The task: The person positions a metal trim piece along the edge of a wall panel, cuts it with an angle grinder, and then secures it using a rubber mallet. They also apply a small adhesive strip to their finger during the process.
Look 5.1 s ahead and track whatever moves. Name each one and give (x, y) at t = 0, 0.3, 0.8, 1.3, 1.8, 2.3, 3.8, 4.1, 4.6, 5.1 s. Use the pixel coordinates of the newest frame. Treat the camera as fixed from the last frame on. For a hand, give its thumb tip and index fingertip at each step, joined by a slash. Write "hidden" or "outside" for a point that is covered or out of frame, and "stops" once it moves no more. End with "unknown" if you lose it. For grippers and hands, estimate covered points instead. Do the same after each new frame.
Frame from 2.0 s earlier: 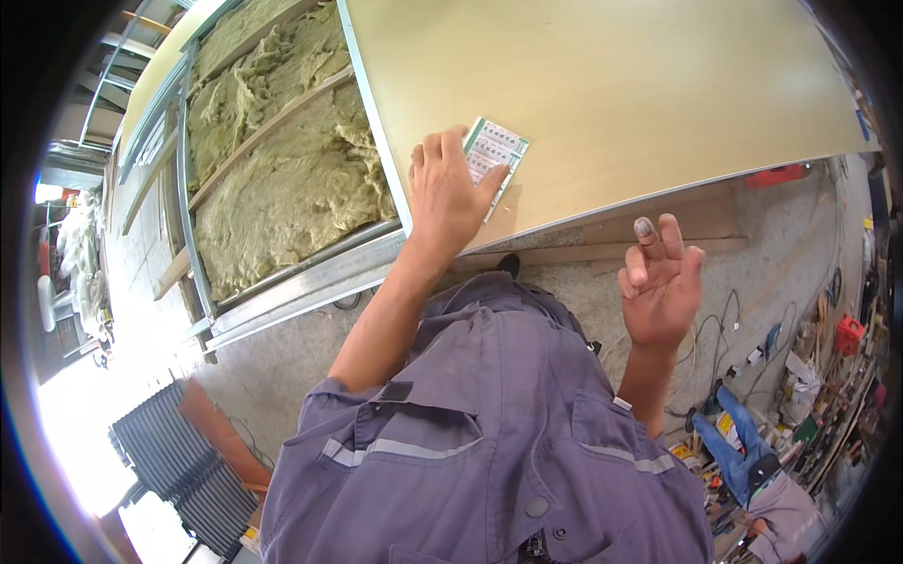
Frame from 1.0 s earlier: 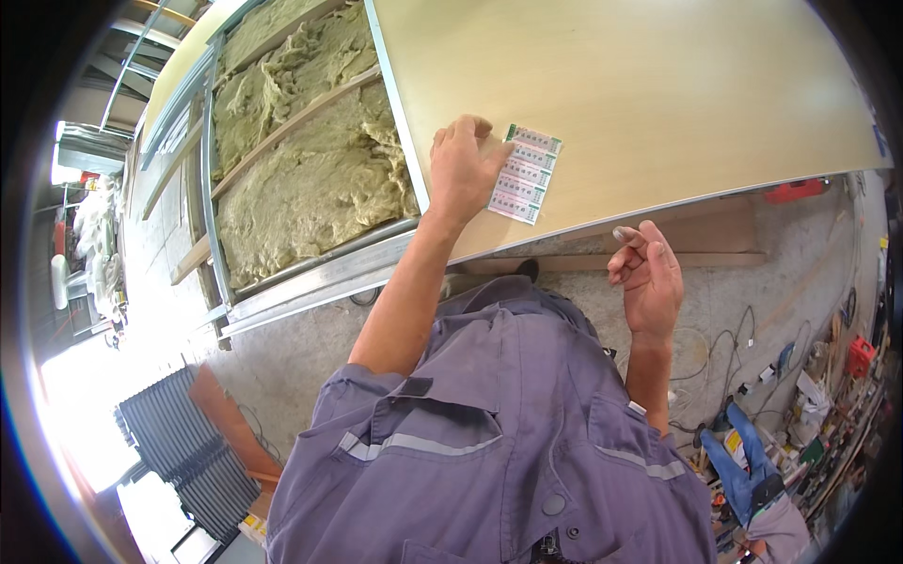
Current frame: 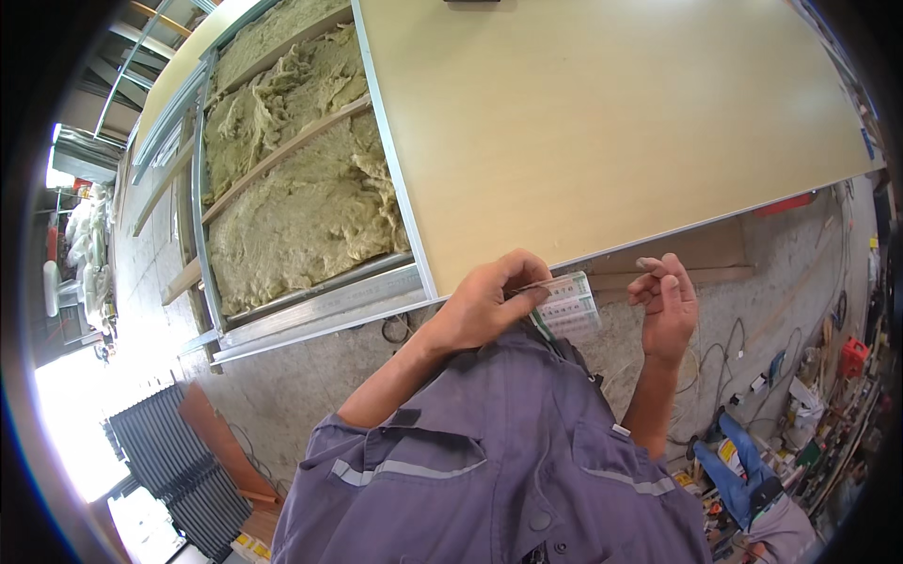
green and white sheet of wrapped bandages: (567, 305) (504, 254) (491, 287) (484, 293) (483, 294) (455, 270) (470, 189) stops
tan adhesive bandage with yellow pad: hidden hidden hidden hidden hidden (513, 274) (517, 265) (517, 267) (514, 274) (500, 299)
left hand: (542, 296)/(542, 283) (490, 257)/(493, 243) (499, 265)/(502, 240) (496, 276)/(494, 275) (490, 268)/(491, 266) (475, 233)/(474, 237) (508, 258)/(510, 262) (508, 257)/(507, 264) (506, 274)/(507, 279) (522, 269)/(525, 283)
right hand: (673, 275)/(665, 250) (662, 274)/(656, 249) (569, 281)/(569, 259) (517, 281)/(518, 274) (509, 270)/(512, 267) (528, 258)/(529, 263) (570, 254)/(564, 239) (547, 261)/(552, 239) (528, 270)/(528, 263) (546, 294)/(556, 289)

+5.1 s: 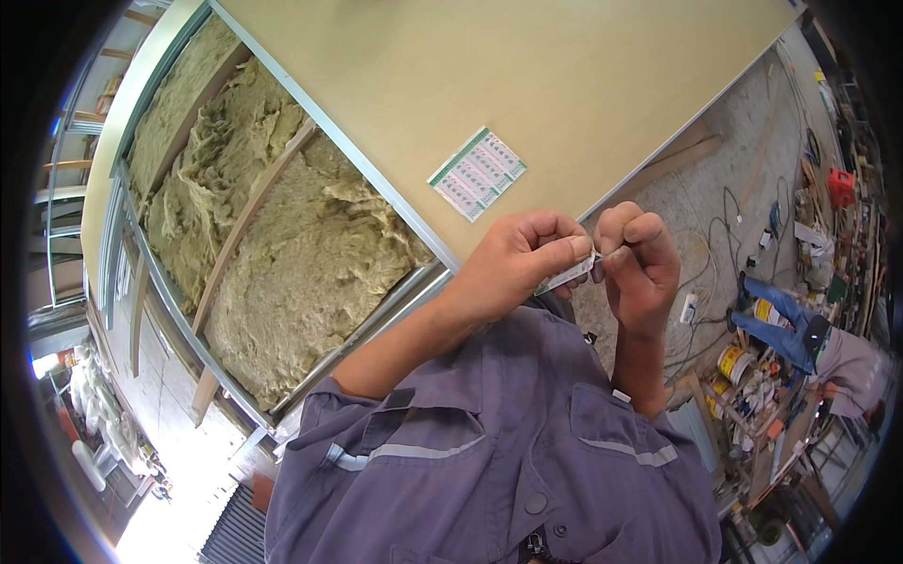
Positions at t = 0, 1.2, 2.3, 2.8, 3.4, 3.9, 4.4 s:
tan adhesive bandage with yellow pad: (570, 274) (566, 266) (573, 232) (568, 229) (566, 230) (575, 236) (685, 253)
printed bandage wrapper: hidden hidden hidden hidden hidden (558, 222) (570, 258)
left hand: (580, 235)/(583, 247) (571, 254)/(566, 249) (563, 243)/(559, 234) (560, 241)/(558, 237) (555, 240)/(553, 235) (546, 230)/(542, 227) (552, 257)/(544, 259)
right hand: (613, 251)/(624, 243) (596, 237)/(590, 229) (587, 224)/(589, 218) (580, 228)/(581, 218) (575, 224)/(576, 220) (597, 230)/(602, 216) (719, 263)/(727, 233)

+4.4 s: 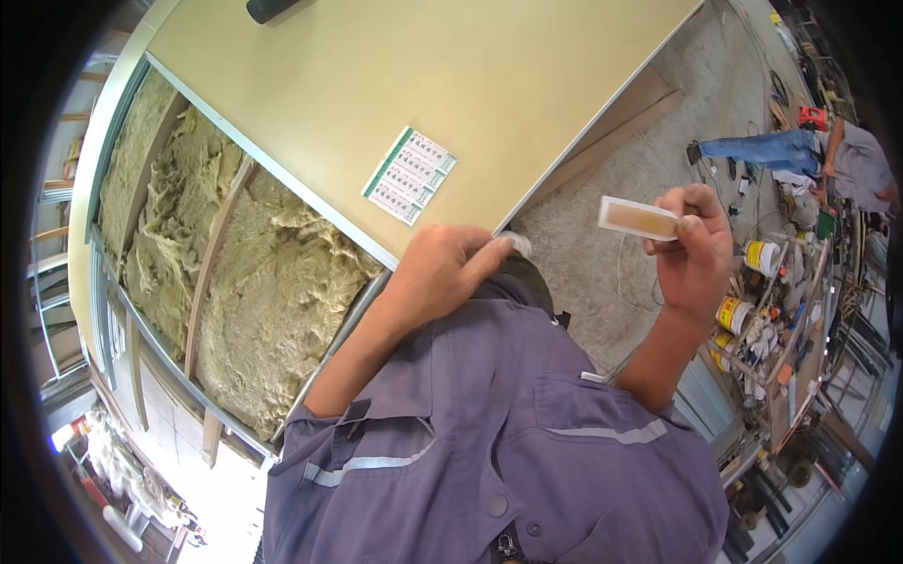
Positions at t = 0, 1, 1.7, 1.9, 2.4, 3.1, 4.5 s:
tan adhesive bandage with yellow pad: (639, 219) (521, 205) (523, 209) (519, 212) (492, 230) (463, 209) (482, 230)
left hand: (498, 247)/(492, 249) (480, 217)/(490, 209) (499, 231)/(504, 207) (500, 238)/(500, 217) (475, 223)/(476, 217) (451, 214)/(464, 217) (472, 241)/(478, 241)
right hand: (680, 223)/(683, 190) (565, 184)/(555, 168) (531, 211)/(532, 190) (525, 215)/(528, 194) (518, 228)/(517, 214) (571, 217)/(566, 195) (581, 173)/(578, 167)

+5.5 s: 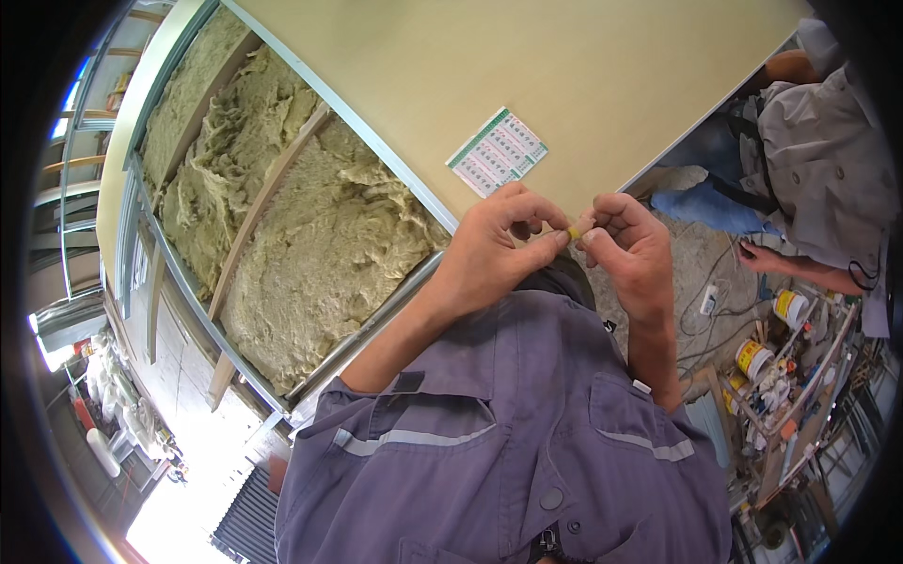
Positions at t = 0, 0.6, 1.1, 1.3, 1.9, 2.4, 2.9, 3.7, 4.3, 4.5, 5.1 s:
tan adhesive bandage with yellow pad: (576, 230) (570, 228) (628, 215) (673, 207) (581, 236) (575, 234) (572, 234) (554, 230) (645, 212) (648, 217) (636, 222)
small white bandage liner tab: hidden hidden (570, 230) (588, 286) hidden hidden hidden hidden hidden hidden hidden
left hand: (560, 241)/(560, 228) (561, 240)/(566, 215) (556, 246)/(561, 224) (577, 288)/(585, 258) (568, 245)/(570, 218) (558, 236)/(560, 211) (559, 236)/(558, 216) (552, 221)/(540, 210) (635, 206)/(622, 191) (633, 209)/(623, 191) (615, 206)/(614, 183)
right hand: (586, 230)/(585, 207) (580, 227)/(580, 208) (651, 211)/(653, 187) (694, 210)/(698, 183) (592, 233)/(591, 216) (584, 232)/(583, 214) (580, 232)/(581, 213) (697, 208)/(656, 177) (774, 247)/(746, 215) (768, 261)/(721, 234) (749, 260)/(673, 199)

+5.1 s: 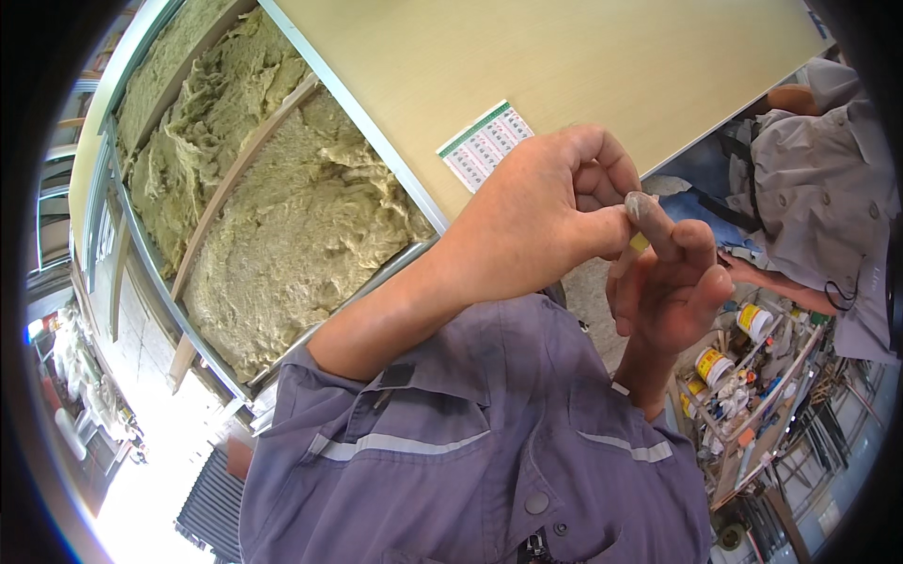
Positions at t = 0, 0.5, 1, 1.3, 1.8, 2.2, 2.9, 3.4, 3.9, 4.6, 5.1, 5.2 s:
tan adhesive bandage with yellow pad: (639, 240) (622, 236) (613, 232) (612, 220) (612, 237) (605, 231) (603, 217) (607, 212) (608, 214) (607, 203) (609, 182) (610, 178)
left hand: (621, 222)/(621, 198) (608, 212)/(614, 188) (593, 209)/(607, 186) (600, 210)/(603, 187) (598, 200)/(604, 185) (585, 186)/(597, 170) (579, 216)/(597, 159) (587, 218)/(583, 178) (578, 212)/(586, 197) (579, 200)/(582, 189) (585, 188)/(570, 168) (588, 184)/(557, 157)
right hand: (742, 289)/(681, 223) (730, 281)/(659, 205) (728, 277)/(646, 186) (737, 264)/(674, 180) (720, 266)/(647, 176) (711, 258)/(630, 169) (711, 233)/(635, 153) (713, 207)/(641, 142) (707, 199)/(633, 139) (701, 202)/(624, 139) (696, 199)/(621, 133) (696, 199)/(622, 131)

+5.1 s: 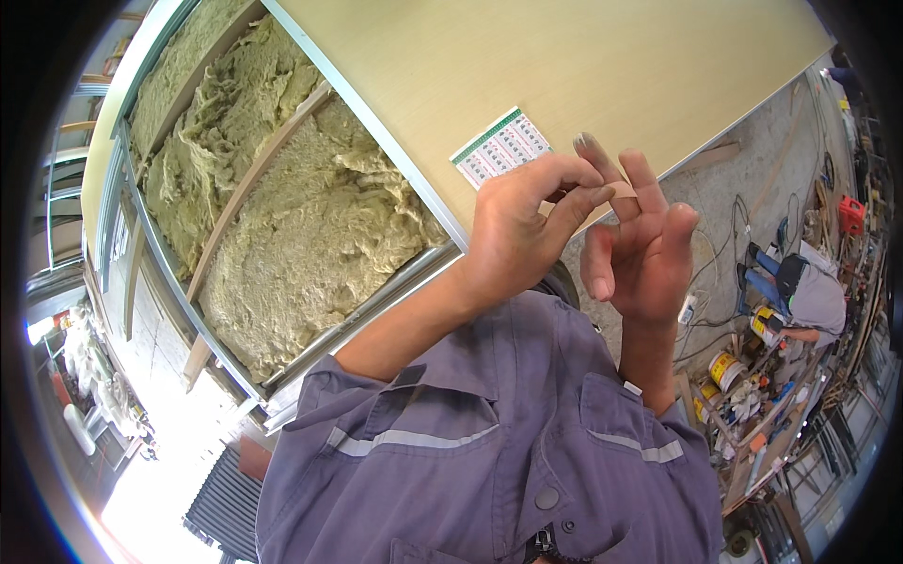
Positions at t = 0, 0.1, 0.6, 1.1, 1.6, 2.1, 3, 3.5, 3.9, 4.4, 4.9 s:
tan adhesive bandage with yellow pad: (619, 189) (620, 185) (603, 174) (589, 192) (585, 201) (587, 210) (607, 220) (632, 217) (650, 215) (684, 216) hidden
left hand: (595, 195)/(581, 175) (599, 191)/(568, 164) (600, 173)/(555, 160) (586, 180)/(561, 166) (584, 195)/(567, 172) (593, 189)/(564, 168) (593, 227)/(589, 193) (612, 240)/(630, 211) (627, 245)/(630, 167) (672, 241)/(686, 191) (672, 225)/(687, 214)
right hand: (705, 206)/(630, 139) (705, 205)/(632, 138) (670, 242)/(631, 134) (602, 252)/(623, 148) (605, 254)/(614, 158) (604, 251)/(605, 163) (673, 236)/(619, 162) (716, 210)/(642, 151) (725, 211)/(661, 154) (730, 227)/(690, 161) (720, 225)/(682, 174)

